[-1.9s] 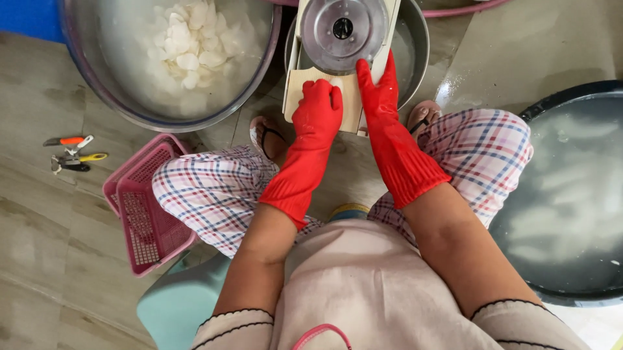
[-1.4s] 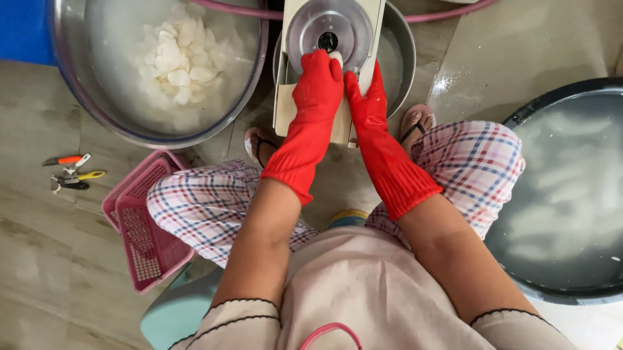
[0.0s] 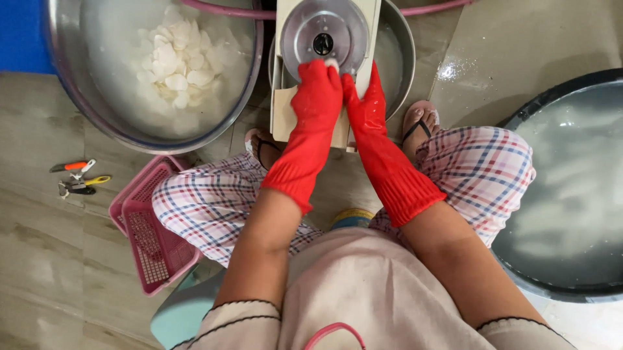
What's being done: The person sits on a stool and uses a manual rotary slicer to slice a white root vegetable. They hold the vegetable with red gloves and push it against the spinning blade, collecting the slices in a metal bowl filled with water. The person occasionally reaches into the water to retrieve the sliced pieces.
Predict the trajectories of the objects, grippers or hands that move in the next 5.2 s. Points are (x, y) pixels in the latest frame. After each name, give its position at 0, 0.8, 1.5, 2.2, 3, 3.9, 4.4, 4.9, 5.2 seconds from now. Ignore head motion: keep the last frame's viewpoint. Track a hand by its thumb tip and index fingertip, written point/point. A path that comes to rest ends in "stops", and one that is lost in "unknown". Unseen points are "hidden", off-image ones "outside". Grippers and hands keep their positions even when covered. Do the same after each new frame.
peeled white root vegetable piece: (331, 65) (323, 97) (330, 69) (328, 56) (320, 99) (295, 90) (317, 103) stops
left hand: (332, 69)/(324, 72) (323, 103)/(316, 113) (331, 73)/(323, 77) (328, 58)/(319, 57) (321, 105)/(312, 112) (276, 78)/(297, 81) (323, 103)/(317, 98) (316, 101)/(309, 83) (313, 103)/(302, 85)
right hand: (346, 74)/(369, 57) (346, 72)/(372, 57) (345, 73)/(366, 55) (344, 74)/(367, 58) (344, 74)/(369, 59) (335, 94)/(369, 74) (336, 124)/(348, 92) stops

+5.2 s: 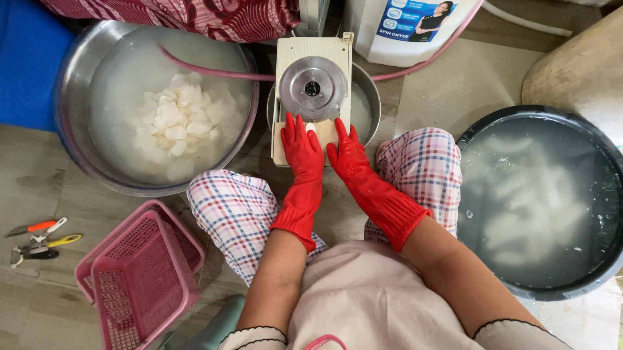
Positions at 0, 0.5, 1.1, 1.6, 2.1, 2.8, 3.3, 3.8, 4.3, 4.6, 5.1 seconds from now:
peeled white root vegetable piece: (311, 128) (311, 130) (312, 128) (310, 129) (312, 129) (324, 135) (323, 131) (325, 132) (319, 133) stops
left hand: (310, 130)/(300, 116) (320, 135)/(316, 125) (317, 135)/(309, 120) (319, 136)/(316, 121) (319, 140)/(320, 124) (321, 144)/(326, 130) (324, 141)/(319, 117) (320, 142)/(323, 123) (330, 138)/(326, 116) (328, 134)/(309, 119) (313, 137)/(310, 125)
right hand: (332, 146)/(338, 120) (333, 145)/(338, 120) (332, 146)/(338, 120) (332, 146)/(338, 120) (332, 146)/(338, 120) (330, 145)/(337, 120) (331, 145)/(329, 122) (332, 145)/(330, 121) (330, 143)/(325, 124) stops

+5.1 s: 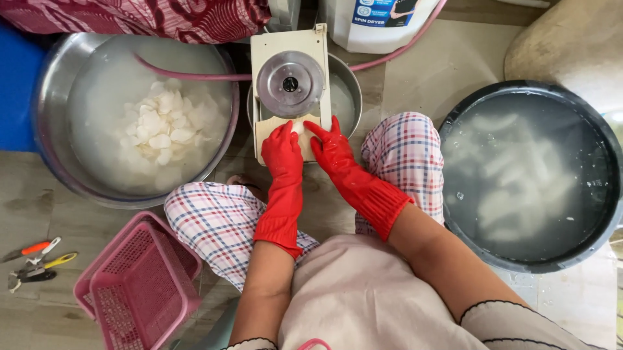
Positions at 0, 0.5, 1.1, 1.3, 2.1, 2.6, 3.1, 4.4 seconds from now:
peeled white root vegetable piece: (298, 127) (298, 127) (294, 128) (295, 126) (299, 124) (301, 121) (303, 118) (300, 102)
left hand: (296, 133)/(291, 122) (295, 132)/(290, 122) (292, 131)/(281, 119) (292, 132)/(283, 120) (300, 128)/(293, 115) (297, 126)/(296, 118) (289, 106)/(284, 87) (282, 94)/(282, 66)
right hand: (315, 139)/(306, 123) (315, 139)/(306, 124) (315, 139)/(307, 122) (315, 139)/(307, 123) (308, 136)/(304, 119) (311, 101)/(331, 89) (312, 100)/(331, 89) (316, 99)/(328, 91)

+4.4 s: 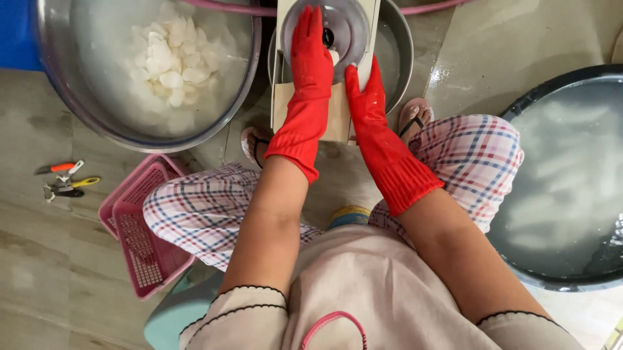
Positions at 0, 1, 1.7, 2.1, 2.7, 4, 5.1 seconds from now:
peeled white root vegetable piece: (333, 58) (339, 66) (331, 78) (334, 64) (332, 70) hidden (334, 77)
left hand: (312, 45)/(317, 8) (318, 55)/(321, 12) (311, 69)/(316, 26) (314, 49)/(318, 10) (315, 55)/(319, 18) (313, 78)/(322, 38) (321, 52)/(326, 22)

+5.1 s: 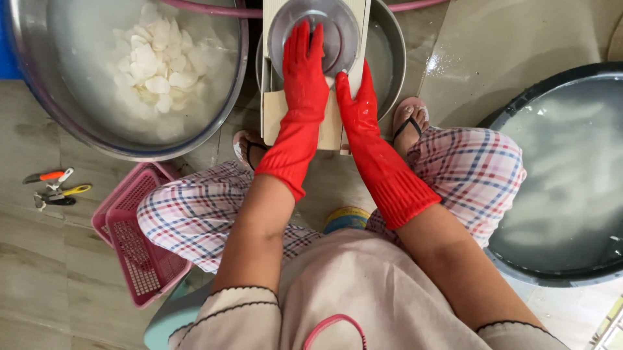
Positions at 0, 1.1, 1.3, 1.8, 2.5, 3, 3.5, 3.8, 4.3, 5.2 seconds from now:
peeled white root vegetable piece: (328, 82) (323, 65) (320, 76) (316, 86) (316, 62) (315, 54) (313, 58) (310, 66) hidden hidden
left hand: (314, 56)/(318, 26) (320, 59)/(321, 46) (316, 83)/(316, 80) (307, 77)/(302, 47) (306, 55)/(306, 25) (304, 56)/(298, 14) (300, 58)/(299, 21) (277, 49)/(277, 17) (314, 102)/(306, 72) (312, 53)/(301, 23)

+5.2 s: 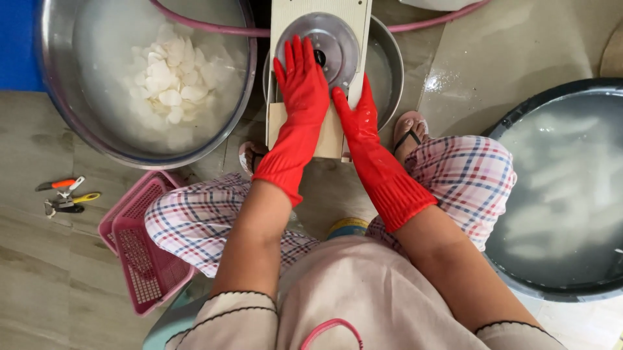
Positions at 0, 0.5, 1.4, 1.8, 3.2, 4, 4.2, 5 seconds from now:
peeled white root vegetable piece: hidden hidden hidden hidden (327, 76) (323, 80) (322, 90) (316, 103)
left hand: (316, 66)/(306, 39) (317, 65)/(306, 35) (331, 93)/(316, 65) (322, 111)/(309, 82) (323, 94)/(324, 95) (312, 97)/(317, 95) (321, 95)/(317, 103) (315, 112)/(315, 114)

